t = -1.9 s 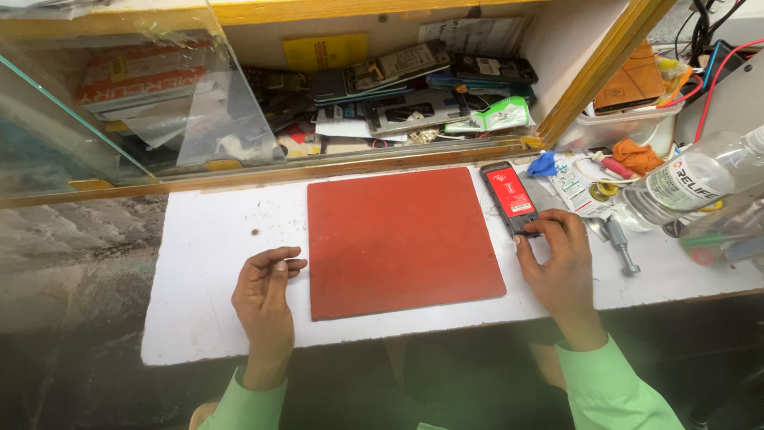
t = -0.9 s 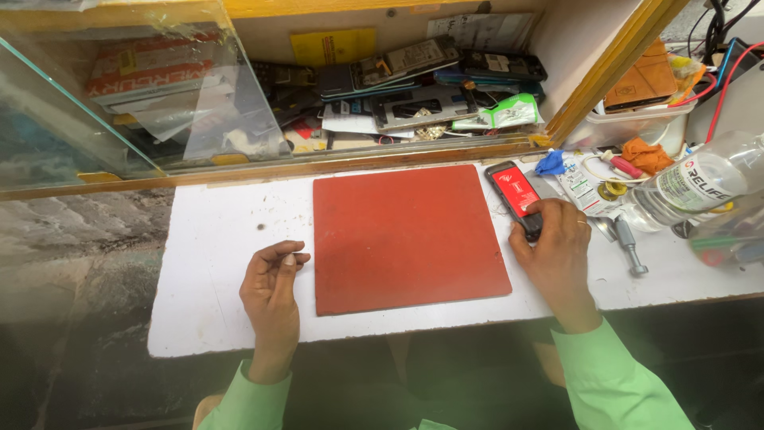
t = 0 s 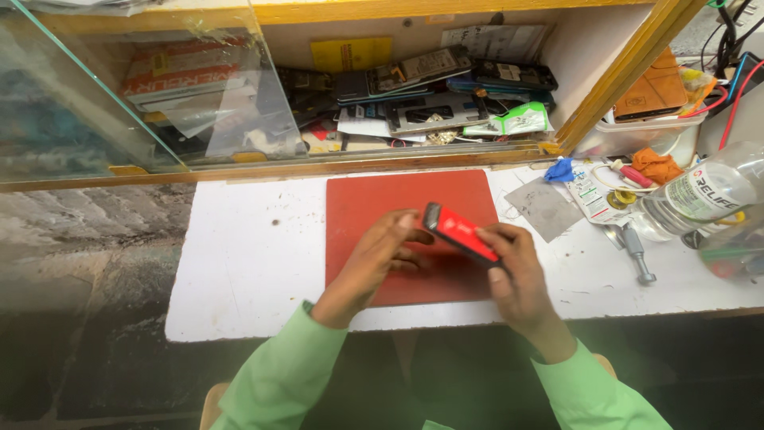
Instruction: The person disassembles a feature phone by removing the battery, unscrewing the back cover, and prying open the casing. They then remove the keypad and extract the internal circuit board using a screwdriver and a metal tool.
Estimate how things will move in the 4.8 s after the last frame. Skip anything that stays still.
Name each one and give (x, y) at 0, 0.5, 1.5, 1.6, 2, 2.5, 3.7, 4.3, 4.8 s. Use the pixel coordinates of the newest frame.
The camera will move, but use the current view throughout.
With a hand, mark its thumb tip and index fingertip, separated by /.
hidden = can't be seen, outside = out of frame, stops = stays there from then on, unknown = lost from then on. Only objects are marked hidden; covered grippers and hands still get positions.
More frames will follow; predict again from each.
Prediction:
black feature phone: (463, 235) (448, 232) (422, 211) stops
red phone battery: (466, 234) (443, 237) (423, 221) (424, 222) (425, 223) (424, 226) (424, 231) (422, 223) (422, 231)
grey precision screwdriver: (635, 251) (635, 251) (635, 251) (635, 251) (653, 259) (532, 245) (437, 187) (458, 199) (453, 226)
left hand: (405, 221)/(418, 220) (427, 249)/(422, 229) (432, 217)/(435, 193) (432, 220)/(437, 196) (435, 221)/(441, 197) (402, 186)/(444, 209) (403, 195)/(443, 214) (398, 185)/(440, 207) (405, 197)/(439, 216)
right hand: (491, 269)/(482, 232) (477, 254)/(492, 205) (638, 271)/(659, 264) (646, 280)/(668, 271) (672, 277)/(682, 270) (579, 263)/(585, 241) (446, 182)/(471, 181) (473, 205)/(498, 187) (453, 227)/(474, 225)

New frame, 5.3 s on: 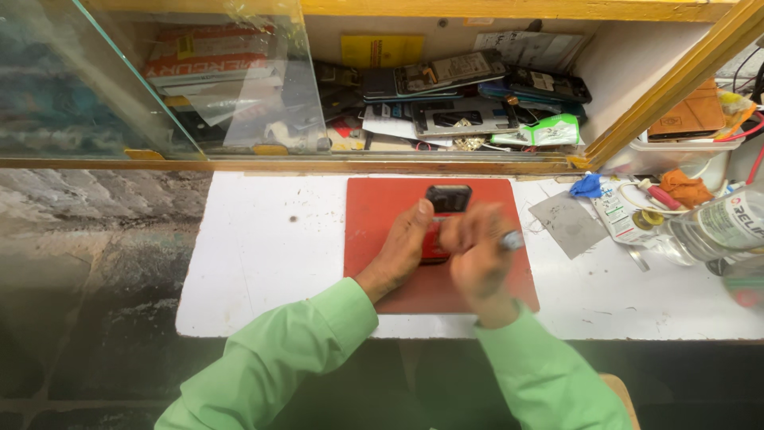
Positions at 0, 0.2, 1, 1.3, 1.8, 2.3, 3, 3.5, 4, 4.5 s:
red phone battery: (433, 239) (441, 235) (433, 224) stops
grey precision screwdriver: (499, 241) (521, 262) (581, 233) (593, 247) (573, 273) (552, 278) (537, 218) stops
small flat metal pry tool: (637, 259) (637, 259) (637, 259) (637, 259) (637, 259) (637, 259) hidden hidden hidden (476, 214)
left hand: (429, 211)/(455, 224) (427, 205)/(455, 224) (411, 191)/(447, 204) (411, 191)/(448, 201) (411, 191)/(448, 203) (410, 192)/(447, 202) (409, 189)/(446, 201) stops
right hand: (498, 208)/(474, 236) (526, 231)/(496, 251) (569, 237)/(584, 226) (624, 264)/(630, 255) (616, 327)/(640, 301) (555, 297)/(555, 270) (608, 260)/(611, 242) (601, 344)/(612, 314) (539, 271)/(532, 254) (479, 223)/(473, 207)

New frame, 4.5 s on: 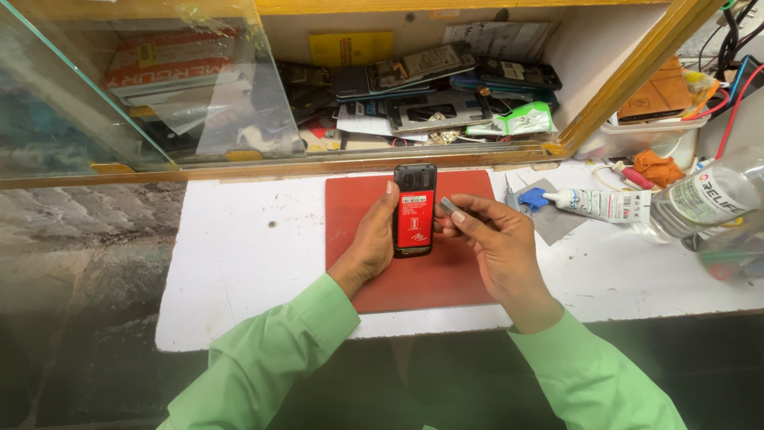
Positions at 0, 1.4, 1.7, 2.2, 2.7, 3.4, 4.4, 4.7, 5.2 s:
red phone battery: (414, 219) (416, 222) (417, 222) (419, 224) (419, 230) stops
small flat metal pry tool: (450, 207) (429, 193) (420, 195) (423, 198) (426, 201) hidden (429, 201) (428, 206) (429, 208)
left hand: (387, 182)/(428, 198) (392, 184)/(434, 199) (391, 185)/(429, 193) (395, 188)/(432, 200) (397, 194)/(434, 209) (416, 197)/(433, 202) (395, 193)/(430, 202) (398, 193)/(431, 204) (410, 198)/(434, 204)
right hand: (461, 215)/(454, 199) (445, 201)/(437, 187) (440, 213)/(426, 189) (447, 215)/(431, 188) (454, 213)/(433, 200) (447, 223)/(430, 206) (451, 214)/(442, 200) (448, 219)/(437, 206) (449, 205)/(436, 201)

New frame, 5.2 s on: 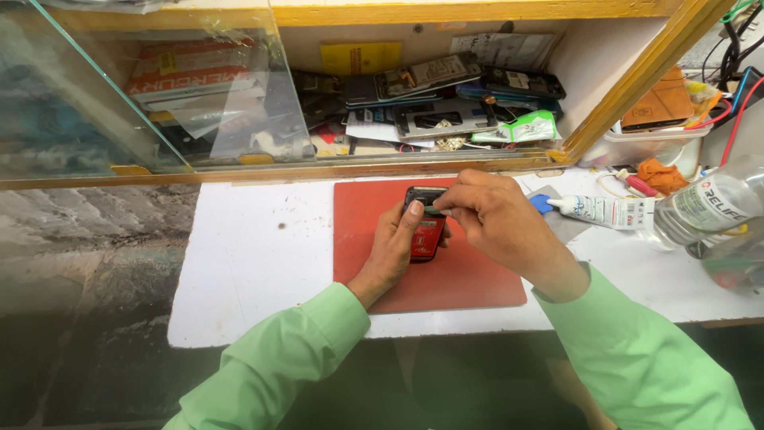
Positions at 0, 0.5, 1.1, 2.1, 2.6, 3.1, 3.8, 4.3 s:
black feature phone: (425, 223) (421, 219) (417, 215) (400, 218) (400, 265) (411, 274) stops
red phone battery: (426, 236) (420, 234) (419, 230) (611, 263) (594, 248) stops
grey precision screwdriver: (517, 210) (517, 210) (517, 210) (517, 210) (517, 210) (517, 210) (514, 224) (539, 286)
small flat metal pry tool: (434, 211) (521, 207) (635, 255) stops
left hand: (416, 202)/(440, 209) (416, 203)/(431, 201) (414, 198)/(430, 201) (382, 200)/(391, 183) (382, 259)/(366, 223) (401, 291)/(371, 249) (391, 302)/(377, 255) (393, 300)/(375, 253)
right hand: (454, 210)/(441, 205) (533, 218)/(535, 204) (611, 252)/(627, 245) (611, 275)/(640, 273) (597, 263)/(619, 271) (541, 250)/(551, 245) (515, 239)/(526, 235) (549, 299)/(546, 281)

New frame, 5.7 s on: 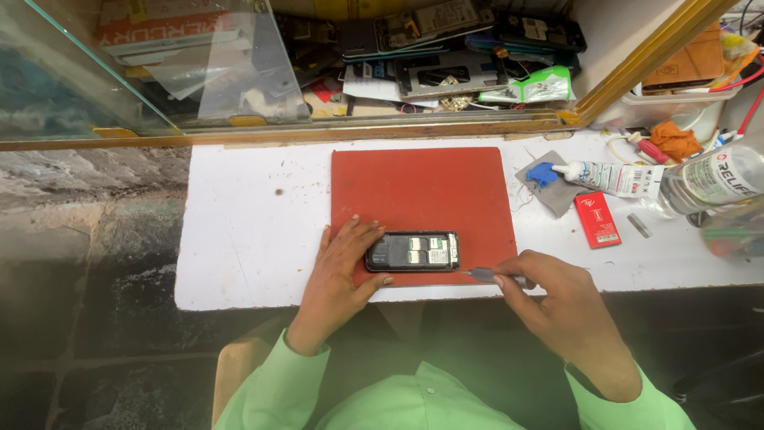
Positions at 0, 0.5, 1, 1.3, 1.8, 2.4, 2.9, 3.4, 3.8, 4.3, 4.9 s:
black feature phone: (412, 251) (416, 253) (416, 251) (417, 250) (418, 250) (419, 250) (418, 252) (418, 252) (418, 252) (418, 252) (428, 253)
grey precision screwdriver: (495, 277) (497, 271) (466, 265) (465, 264) (467, 264) (471, 266) (481, 261) (482, 260) (484, 265) (486, 271) (503, 258)
right hand: (500, 278)/(499, 269) (503, 273)/(504, 265) (452, 276)/(477, 261) (464, 264)/(477, 257) (466, 268)/(474, 261) (470, 273)/(467, 255) (472, 273)/(477, 257) (477, 270)/(479, 249) (479, 273)/(477, 252) (499, 282)/(492, 272) (500, 273)/(516, 260)

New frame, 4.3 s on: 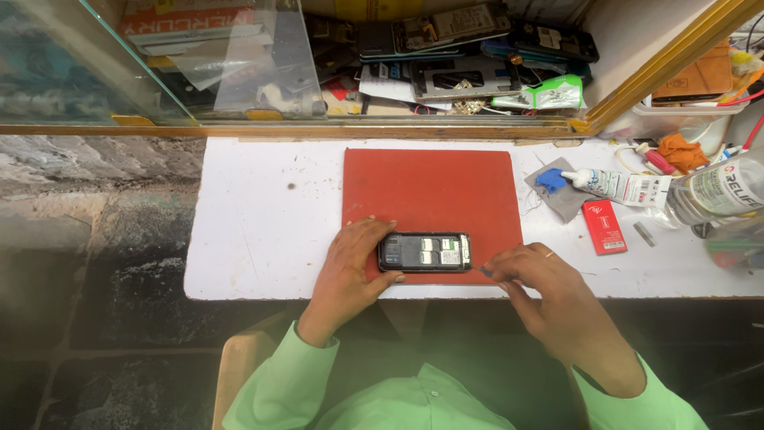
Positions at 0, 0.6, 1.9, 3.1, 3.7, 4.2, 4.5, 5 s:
grey precision screwdriver: (493, 272) (510, 260) (519, 253) (480, 219) (477, 223) (480, 221) (485, 220) (495, 227)
left hand: (400, 277)/(391, 225) (447, 254)/(447, 246) (394, 274)/(390, 224) (393, 275)/(382, 219) (394, 275)/(382, 216) (394, 275)/(383, 216) (394, 275)/(384, 217) (403, 261)/(396, 224)
right hand: (505, 284)/(498, 274) (507, 275)/(523, 262) (515, 261)/(527, 249) (464, 221)/(468, 211) (477, 232)/(470, 204) (473, 231)/(472, 208) (476, 228)/(477, 211) (504, 242)/(499, 229)

